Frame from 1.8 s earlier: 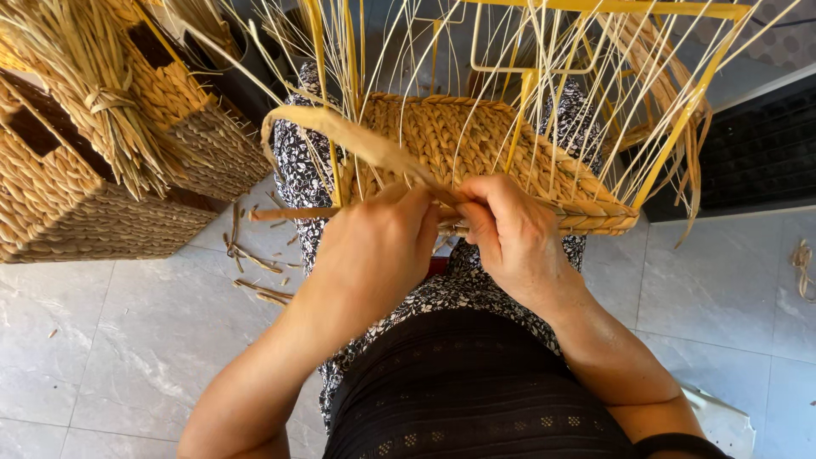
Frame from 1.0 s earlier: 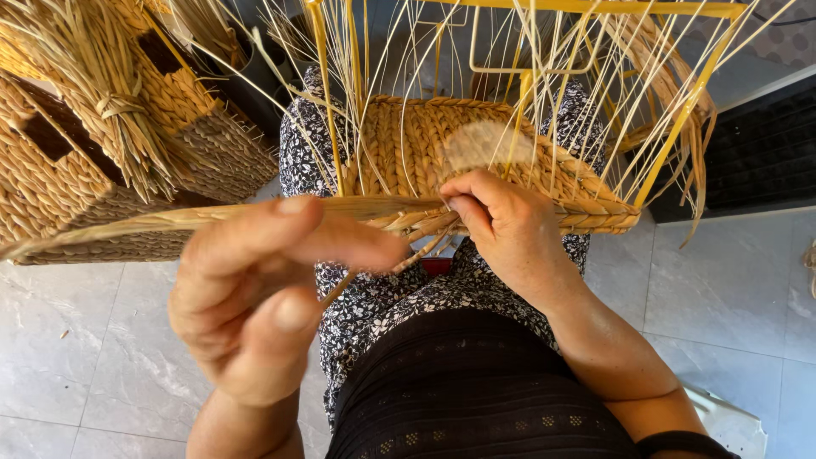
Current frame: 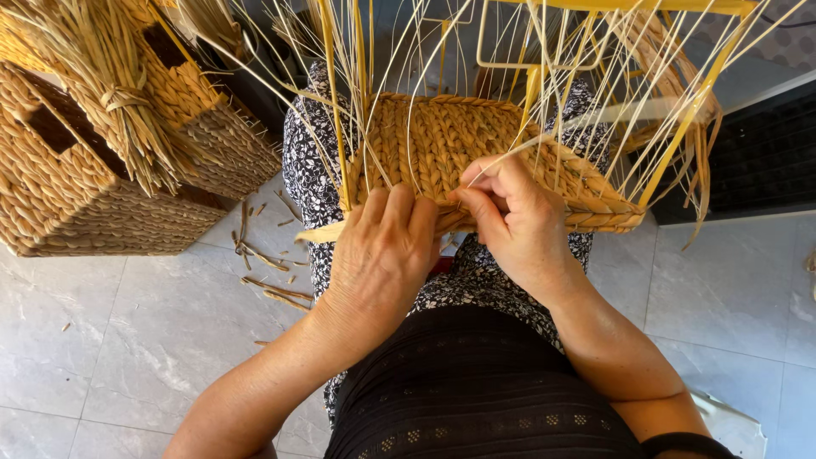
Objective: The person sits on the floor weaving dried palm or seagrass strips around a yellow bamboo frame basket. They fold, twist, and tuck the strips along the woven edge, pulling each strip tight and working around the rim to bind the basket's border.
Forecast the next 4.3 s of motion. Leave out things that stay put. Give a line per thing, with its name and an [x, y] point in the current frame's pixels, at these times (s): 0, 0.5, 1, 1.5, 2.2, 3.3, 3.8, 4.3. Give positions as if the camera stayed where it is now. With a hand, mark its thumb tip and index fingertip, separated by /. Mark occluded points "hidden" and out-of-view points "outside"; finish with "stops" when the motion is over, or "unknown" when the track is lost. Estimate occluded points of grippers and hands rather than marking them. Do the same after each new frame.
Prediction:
left hand: [439, 243]/[424, 221] [416, 234]/[420, 225] [421, 208]/[416, 192] [442, 245]/[452, 233] [399, 223]/[388, 221] [354, 307]/[354, 292] [403, 328]/[408, 323] [433, 325]/[431, 315]
right hand: [465, 188]/[475, 178] [440, 233]/[432, 198] [448, 198]/[454, 188] [442, 194]/[448, 188] [441, 197]/[451, 192] [747, 88]/[740, 82] [685, 95]/[697, 77] [723, 55]/[716, 59]

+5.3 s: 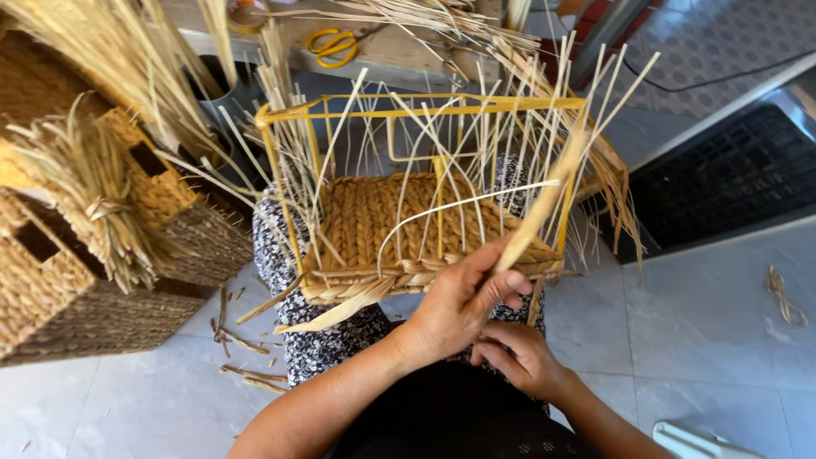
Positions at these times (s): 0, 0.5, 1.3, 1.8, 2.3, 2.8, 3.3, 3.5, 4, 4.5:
yellow-framed woven basket: [414, 210] [414, 210] [404, 224] [400, 224] [400, 222] [401, 223] [410, 220] [407, 221] [396, 226] [405, 223]
long dried seagrass strip: [538, 214] [386, 314] [93, 365] [243, 335] [235, 327] [246, 331] [238, 327] [225, 325] [218, 348] [228, 372]
left hand: [519, 281]/[525, 230] [363, 337]/[397, 320] [283, 328]/[280, 288] [358, 283]/[351, 271] [374, 285]/[366, 268] [373, 313]/[356, 295] [361, 295]/[352, 287] [356, 288]/[330, 291] [348, 292]/[337, 287] [344, 273]/[330, 280]
right hand: [482, 346]/[472, 334] [448, 341]/[435, 324] [410, 279]/[402, 244] [388, 271]/[389, 262] [399, 299]/[406, 291] [389, 260]/[393, 258] [395, 276]/[400, 267] [369, 307]/[365, 278] [364, 273]/[362, 264] [369, 276]/[370, 268]

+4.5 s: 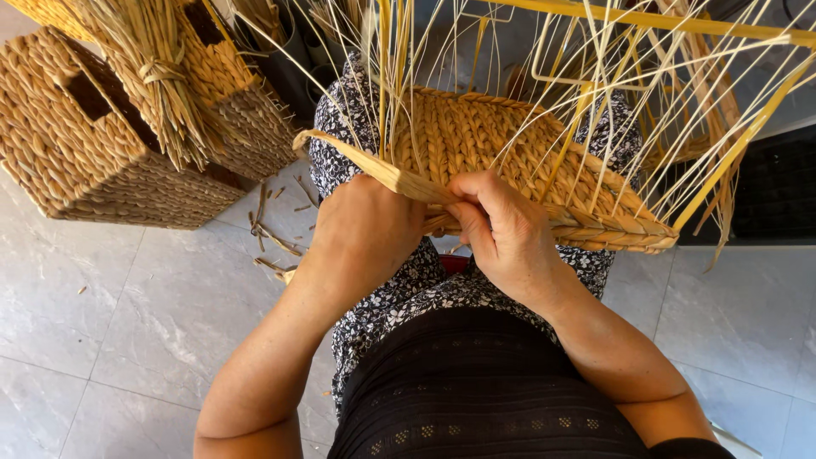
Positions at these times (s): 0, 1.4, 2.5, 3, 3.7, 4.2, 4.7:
long dried seagrass strip: [291, 273] [383, 264] [371, 209] [358, 123] [394, 224] [386, 227] [383, 230]
left hand: [424, 194]/[405, 198] [368, 214]/[362, 198] [408, 239]/[383, 222] [411, 176]/[412, 186] [350, 228]/[366, 170] [394, 209]/[373, 192] [373, 229]/[360, 197]
right hand: [454, 203]/[459, 195] [443, 192]/[457, 187] [419, 204]/[429, 188] [434, 193]/[440, 182] [418, 198]/[412, 177] [405, 198]/[413, 187] [424, 189]/[432, 190]

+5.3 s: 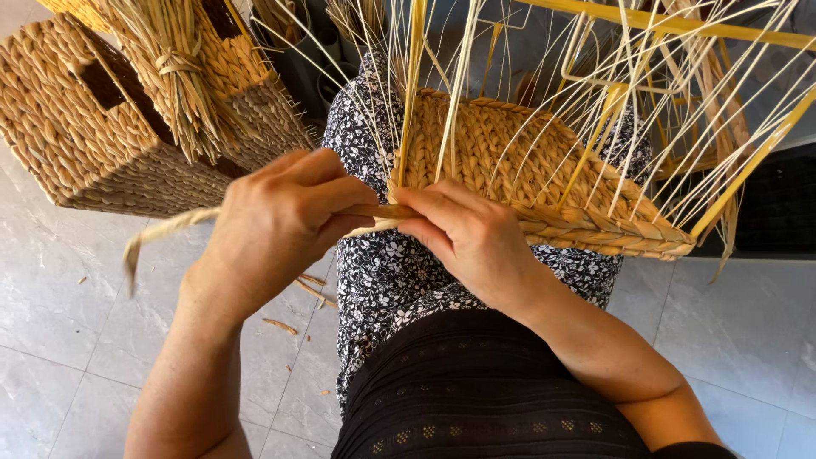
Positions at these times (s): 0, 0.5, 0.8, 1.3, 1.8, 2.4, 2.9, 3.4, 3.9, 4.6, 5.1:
yellow-framed woven basket: [535, 153] [536, 153] [536, 154] [534, 157] [518, 161] [526, 165] [537, 158] [536, 163] [532, 161] [539, 164] [541, 163]
long dried seagrass strip: [370, 227] [410, 219] [368, 241] stops
left hand: [380, 217]/[363, 198] [408, 225]/[385, 221] [395, 170]/[392, 155] [401, 164]/[419, 158] [372, 179]/[373, 175] [150, 183]/[183, 179] [459, 246]/[460, 192] [450, 183]/[443, 140] [450, 194]/[446, 156] [489, 201]/[484, 180] [527, 223]/[528, 212]
right hand: [402, 230]/[401, 194] [422, 190]/[433, 167] [425, 184]/[432, 172] [413, 197]/[412, 184] [574, 211]/[563, 201] [663, 233]/[653, 230] [484, 186]/[493, 159] [499, 198]/[501, 199] [580, 170]/[570, 176] [604, 195]/[603, 201] [652, 219]/[655, 205]

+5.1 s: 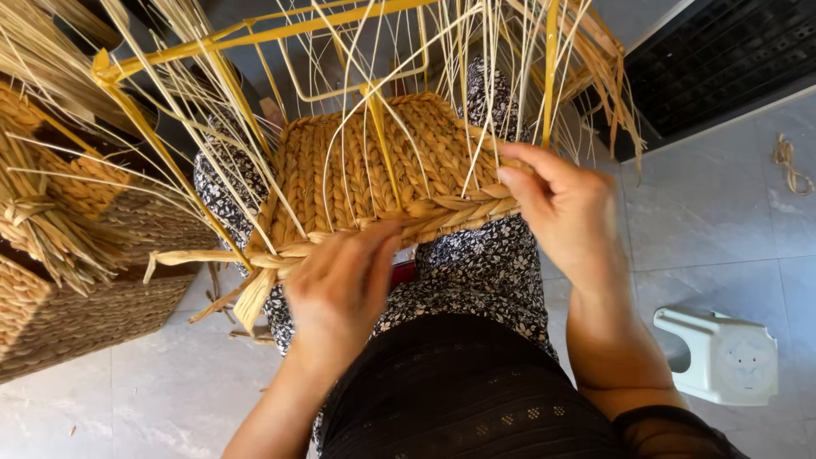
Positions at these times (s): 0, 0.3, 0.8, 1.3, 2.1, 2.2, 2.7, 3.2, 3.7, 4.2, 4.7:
yellow-framed woven basket: [376, 166] [377, 169] [377, 166] [375, 163] [365, 170] [359, 171] [358, 165] [349, 173] [377, 161] [414, 115] [326, 89]
long dried seagrass strip: [254, 300] [254, 300] [254, 300] [254, 300] [251, 308] [241, 311] [261, 297] [255, 268] [240, 274] [217, 213] [569, 226]
left hand: [382, 231]/[375, 222] [425, 204]/[410, 197] [433, 187]/[424, 205] [463, 224]/[444, 187] [272, 285]/[251, 284] [254, 284]/[232, 282] [233, 272]/[222, 268] [256, 296]/[231, 261] [248, 254]/[241, 247] [166, 199]/[179, 180] [105, 174]/[119, 150]
right hand: [512, 170]/[509, 155] [513, 157]/[514, 169] [521, 160]/[526, 168] [498, 180]/[501, 169] [398, 238]/[393, 230] [359, 251]/[350, 243] [264, 255]/[262, 248] [269, 253]/[259, 244] [245, 270]/[255, 257] [261, 170]/[276, 177] [582, 61]/[591, 42]

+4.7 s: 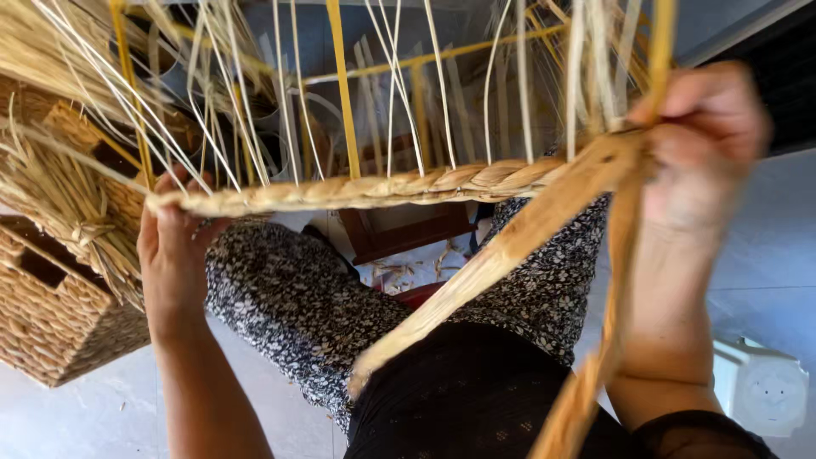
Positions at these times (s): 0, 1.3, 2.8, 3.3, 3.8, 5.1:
yellow-framed woven basket: [383, 140] [386, 157] [390, 158] [385, 161] [387, 157] [386, 154]
long dried seagrass strip: [618, 293] [521, 270] [532, 278] [523, 283] [392, 320] [492, 216]
left hand: [170, 210]/[178, 179] [447, 165]/[437, 155] [535, 175]/[526, 149] [522, 177]/[506, 163] [509, 178]/[510, 167] [475, 162]/[473, 123]
right hand: [652, 130]/[665, 113] [541, 167]/[542, 145] [540, 165]/[535, 152] [531, 145]/[538, 142] [556, 144]/[547, 135] [513, 157]/[503, 154]

